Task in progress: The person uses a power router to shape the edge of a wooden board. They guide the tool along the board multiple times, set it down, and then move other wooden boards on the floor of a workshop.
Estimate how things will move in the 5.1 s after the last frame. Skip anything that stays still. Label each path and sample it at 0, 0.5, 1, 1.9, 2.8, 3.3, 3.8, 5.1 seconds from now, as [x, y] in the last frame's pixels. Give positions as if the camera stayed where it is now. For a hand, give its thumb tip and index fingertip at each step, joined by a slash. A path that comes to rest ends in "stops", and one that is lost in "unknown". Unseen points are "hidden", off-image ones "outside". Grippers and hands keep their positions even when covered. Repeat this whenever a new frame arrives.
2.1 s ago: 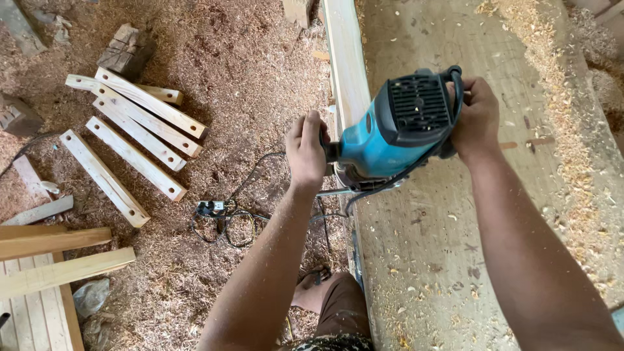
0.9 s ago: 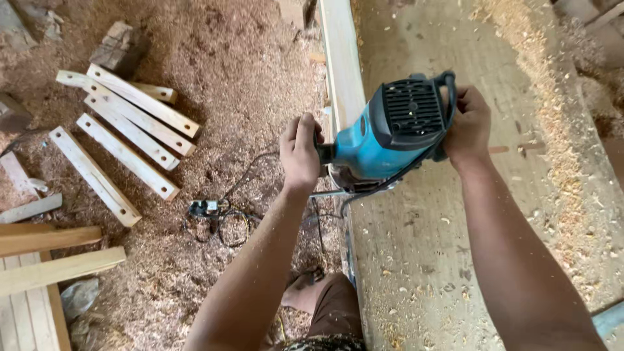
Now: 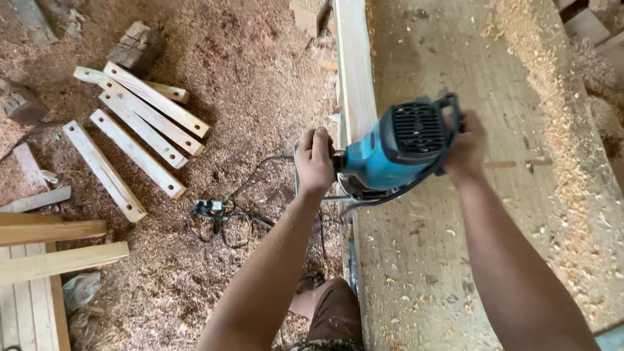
right hand: [443, 119]/[448, 126] [430, 121]/[437, 126] [431, 117]/[438, 127] [434, 128]/[437, 134] [437, 118]/[440, 130] [441, 112]/[442, 126] [446, 114]/[450, 130] [438, 122]/[441, 128]

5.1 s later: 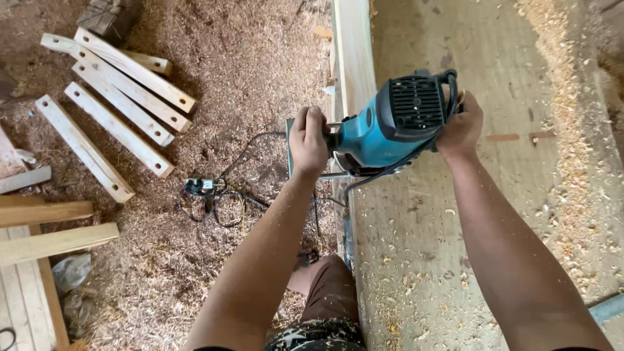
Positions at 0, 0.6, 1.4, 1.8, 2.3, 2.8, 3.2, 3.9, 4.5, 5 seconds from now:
blue and black corded power router: [392, 126] [398, 125] [424, 113] [417, 109] [409, 111] [414, 109] [410, 108] stops
left hand: [313, 107]/[322, 123] [316, 108]/[325, 119] [321, 102]/[327, 101] [320, 97]/[326, 100] [319, 99]/[327, 108] [321, 97]/[327, 101] [318, 95]/[325, 100] [320, 99]/[326, 102] stops
right hand: [438, 99]/[442, 106] [445, 96]/[446, 98] [494, 85]/[477, 73] [489, 80]/[479, 67] [473, 82]/[467, 72] [478, 78]/[462, 67] [480, 78]/[462, 67] [479, 83]/[462, 72] [490, 74]/[458, 63] [483, 77]/[451, 73]

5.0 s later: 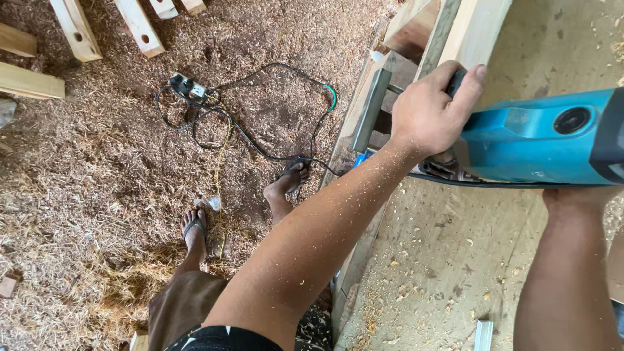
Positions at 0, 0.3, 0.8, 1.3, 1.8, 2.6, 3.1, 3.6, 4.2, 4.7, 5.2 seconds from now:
blue and black corded power router: [541, 138] [530, 144] [531, 140] [522, 141] [522, 138] [529, 132] [534, 132] [526, 135] [521, 133] [522, 136] [521, 128]
left hand: [482, 74]/[463, 91] [465, 81]/[449, 90] [465, 80]/[449, 89] [464, 81]/[450, 83] [480, 74]/[465, 69] [472, 65]/[454, 86] [474, 63]/[457, 89] [472, 66]/[453, 92] [461, 67]/[445, 92] [464, 68]/[446, 92] [465, 66]/[450, 89]
right hand: [623, 144]/[585, 120] [604, 151]/[595, 125] [603, 144]/[586, 122] [594, 145]/[565, 122] [594, 142]/[563, 117] [588, 132]/[578, 122] [593, 132]/[584, 124] [589, 127]/[578, 125] [584, 131]/[571, 128] [583, 127]/[570, 127] [576, 129]/[569, 122]

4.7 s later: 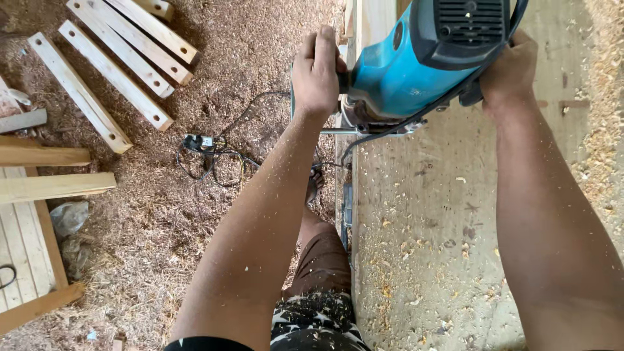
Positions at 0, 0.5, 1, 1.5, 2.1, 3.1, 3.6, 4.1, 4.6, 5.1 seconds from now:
blue and black corded power router: [424, 60] [420, 54] [423, 57] [421, 58] [422, 60] [422, 58] [434, 58] [435, 51] stops
left hand: [325, 28]/[335, 53] [325, 27]/[336, 50] [327, 22]/[338, 46] [326, 23]/[338, 46] [325, 24]/[336, 48] [326, 23]/[337, 46] [334, 23]/[344, 40] [368, 8]/[371, 12] [368, 9]/[370, 14] [390, 3]/[384, 7]
right hand: [485, 25]/[475, 30] [482, 28]/[474, 25] [488, 24]/[478, 23] [485, 19]/[476, 23] [483, 21]/[471, 22] [487, 23]/[475, 21] [513, 19]/[497, 8] [499, 16]/[472, 5] [489, 16]/[464, 10] [480, 19]/[457, 16]

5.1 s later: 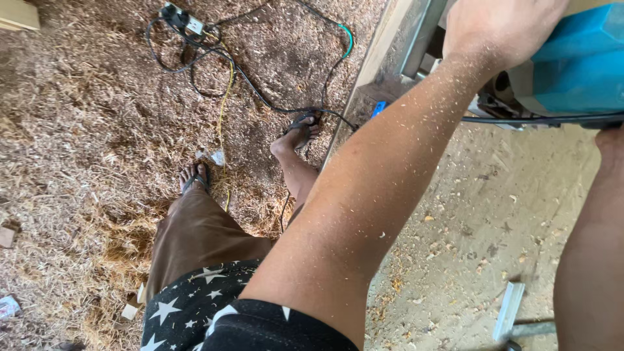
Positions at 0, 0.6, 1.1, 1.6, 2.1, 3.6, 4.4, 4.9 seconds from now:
blue and black corded power router: [570, 66] [574, 67] [570, 61] [583, 82] [564, 118] outside outside outside
left hand: outside outside outside outside/[553, 27] [518, 48]/[501, 41] outside outside outside
right hand: outside/[611, 40] outside/[606, 44] outside/[604, 43] outside/[606, 61] outside/[594, 98] outside [391, 232]/[367, 222] [389, 179]/[377, 174]

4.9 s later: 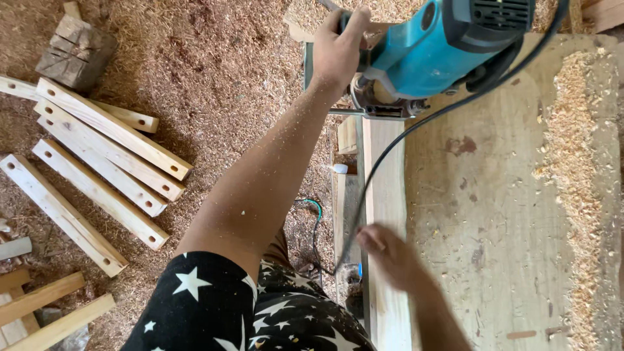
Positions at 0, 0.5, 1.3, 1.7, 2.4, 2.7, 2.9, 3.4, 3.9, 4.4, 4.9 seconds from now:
blue and black corded power router: [439, 51] [454, 53] [446, 36] [439, 37] [409, 61] [410, 58] [411, 59] [406, 54] stops
left hand: [363, 14]/[360, 32] [383, 12]/[373, 23] outside/[363, 25] [362, 2]/[366, 25] [339, 24]/[346, 40] [342, 21]/[350, 36] [339, 25]/[346, 43] [337, 16]/[345, 39] [336, 21]/[346, 41] [332, 15]/[337, 39] [334, 14]/[342, 41]
right hand: [368, 239]/[362, 240] [544, 27]/[514, 8] [519, 7]/outside outside [486, 15]/[478, 32] [479, 28]/[474, 50] [482, 27]/[473, 47] [480, 16]/[471, 37] [484, 9]/[474, 31] [483, 21]/[473, 34] [480, 20]/[470, 37]

